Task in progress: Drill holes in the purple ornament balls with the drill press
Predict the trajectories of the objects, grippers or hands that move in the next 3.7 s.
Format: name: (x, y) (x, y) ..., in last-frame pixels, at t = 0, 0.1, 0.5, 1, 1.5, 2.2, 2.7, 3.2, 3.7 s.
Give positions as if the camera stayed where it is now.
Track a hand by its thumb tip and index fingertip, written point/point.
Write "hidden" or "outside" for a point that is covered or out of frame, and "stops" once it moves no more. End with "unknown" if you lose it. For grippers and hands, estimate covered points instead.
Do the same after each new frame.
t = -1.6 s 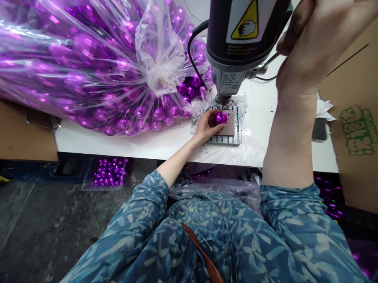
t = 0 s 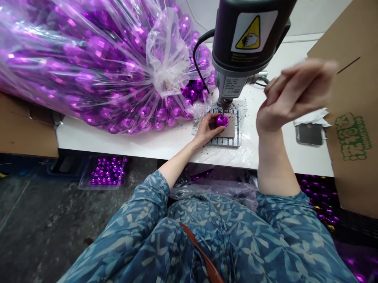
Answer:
drill press feed lever: (263, 79) (264, 78) (271, 67) (271, 66) (272, 66) (271, 68) (271, 69) (270, 71) (262, 80)
purple ornament ball: (223, 121) (222, 122) (210, 172) hidden hidden hidden hidden hidden hidden
purple ornament ball: hidden hidden hidden hidden (203, 101) (214, 121) (219, 121) (222, 122) (223, 121)
left hand: (226, 127)/(220, 117) (226, 127)/(220, 117) (217, 176)/(218, 162) (194, 102)/(197, 101) (200, 97)/(202, 93) (215, 122)/(210, 114) (220, 126)/(217, 113) (226, 128)/(221, 116) (226, 128)/(220, 117)
right hand: (312, 64)/(278, 76) (330, 30)/(287, 54) outside/(299, 0) outside/(301, 2) outside/(303, 2) outside/(311, 6) unknown

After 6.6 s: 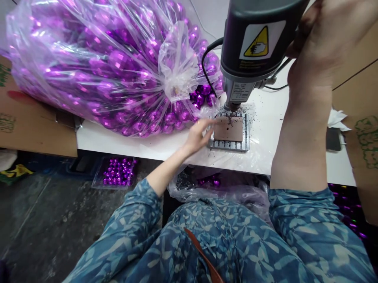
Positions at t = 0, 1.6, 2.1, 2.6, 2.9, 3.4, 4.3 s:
drill press feed lever: (283, 65) hidden hidden hidden (273, 84) (272, 85) hidden
purple ornament ball: hidden (223, 122) (229, 125) stops
left hand: (215, 130)/(218, 126) (224, 123)/(219, 117) (230, 132)/(227, 118) (232, 133)/(228, 119) stops

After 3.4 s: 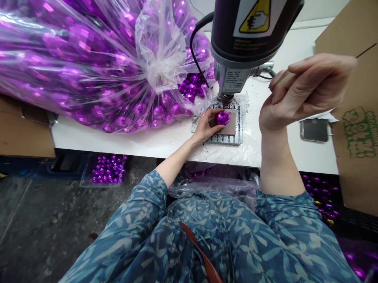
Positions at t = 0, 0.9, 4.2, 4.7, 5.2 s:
drill press feed lever: (270, 72) hidden (279, 56) stops
purple ornament ball: hidden hidden (215, 116) (221, 118) (223, 118)
left hand: (226, 126)/(221, 111) (227, 125)/(222, 111) (218, 123)/(212, 109) (225, 126)/(222, 113) (227, 125)/(223, 111)

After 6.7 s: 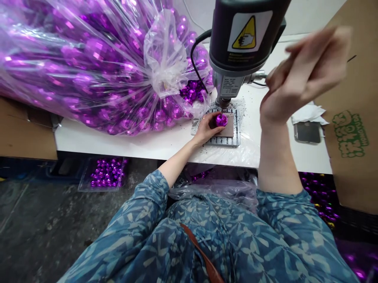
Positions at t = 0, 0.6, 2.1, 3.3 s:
drill press feed lever: (263, 76) (267, 68) stops
purple ornament ball: (221, 120) (209, 181) hidden hidden
purple ornament ball: hidden hidden (213, 118) (221, 120)
left hand: (226, 127)/(221, 113) (208, 116)/(209, 114) (215, 123)/(210, 113) (225, 126)/(220, 115)
right hand: (325, 32)/(287, 58) outside/(303, 4) outside/(309, 27) outside/(307, 30)

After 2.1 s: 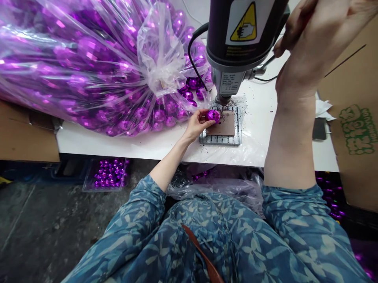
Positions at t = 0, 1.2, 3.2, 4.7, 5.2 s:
purple ornament ball: (213, 116) (222, 118) (208, 178) hidden hidden
purple ornament ball: hidden hidden hidden (214, 114) (222, 119)
left hand: (215, 121)/(209, 111) (225, 124)/(220, 112) (206, 112)/(208, 111) (216, 117)/(211, 108) (225, 126)/(219, 113)

